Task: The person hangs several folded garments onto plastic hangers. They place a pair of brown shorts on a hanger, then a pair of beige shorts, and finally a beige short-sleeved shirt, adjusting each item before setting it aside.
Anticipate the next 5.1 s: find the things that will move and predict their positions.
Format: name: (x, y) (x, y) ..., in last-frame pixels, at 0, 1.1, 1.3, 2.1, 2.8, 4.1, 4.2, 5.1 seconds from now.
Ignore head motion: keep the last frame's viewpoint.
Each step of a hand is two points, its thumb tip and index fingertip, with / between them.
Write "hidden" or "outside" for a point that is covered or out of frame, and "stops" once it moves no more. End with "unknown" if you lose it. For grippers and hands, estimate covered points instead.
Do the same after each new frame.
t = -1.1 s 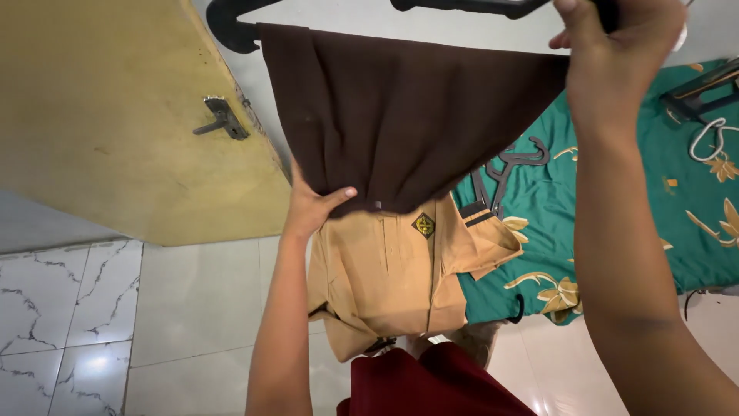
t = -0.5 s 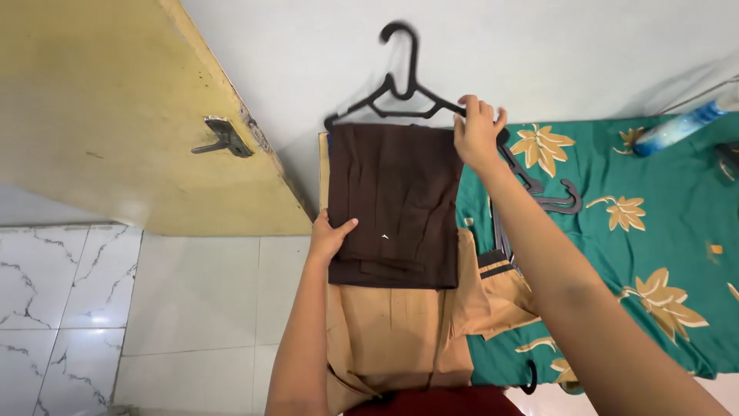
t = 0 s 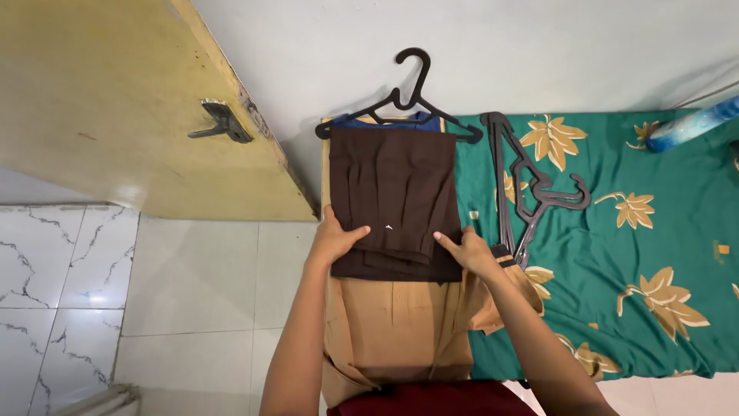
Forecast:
black plastic hanger: (402, 110) (402, 110) (402, 110) (402, 110) (402, 110) (402, 110) (402, 110) (407, 148)
dark brown shorts: (394, 203) (406, 165) (402, 163) (405, 162) (400, 157) (391, 177) (389, 180) (392, 217)
beige short-sleeved shirt: (402, 324) (396, 294) (387, 291) (387, 291) (392, 288) (396, 304) (396, 305) (394, 316)
left hand: (368, 229)/(336, 205) (399, 245)/(394, 243) (422, 255)/(421, 249) (429, 251)/(432, 241) (419, 224)/(414, 221) (346, 234)/(354, 230) (359, 232)/(364, 230) (344, 223)/(346, 218)
right hand: (436, 236)/(462, 239) (424, 181)/(431, 173) (417, 177)/(413, 167) (427, 172)/(431, 160) (431, 155)/(431, 150) (401, 216)/(414, 195) (388, 224)/(405, 202) (396, 288)/(399, 273)

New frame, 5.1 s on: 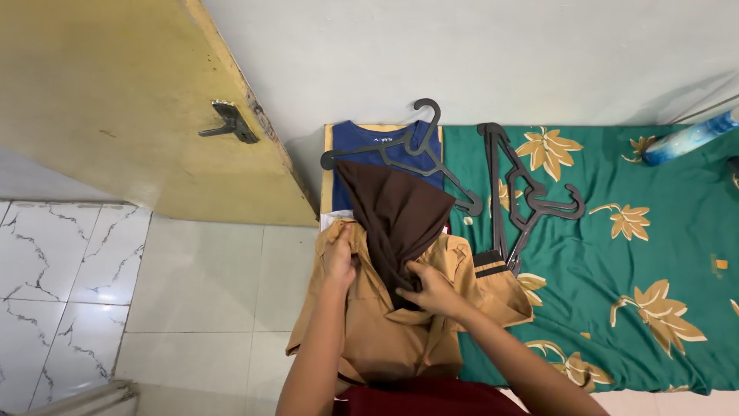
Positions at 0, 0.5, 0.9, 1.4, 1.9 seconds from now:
black plastic hanger: (412, 154) (415, 175) (414, 173) (414, 158) (411, 166)
dark brown shorts: (396, 222) (396, 232) (397, 233) (403, 235) (378, 260)
beige short-sleeved shirt: (395, 321) (392, 326) (392, 330) (392, 329) (368, 355)
left hand: (348, 226)/(350, 222) (356, 231)/(352, 224) (376, 235)/(353, 219) (363, 242)/(351, 219) (322, 280)/(321, 249)
right hand: (398, 293)/(402, 278) (409, 315)/(417, 292) (431, 279)/(428, 269) (448, 177)/(457, 176) (474, 191)/(473, 196)

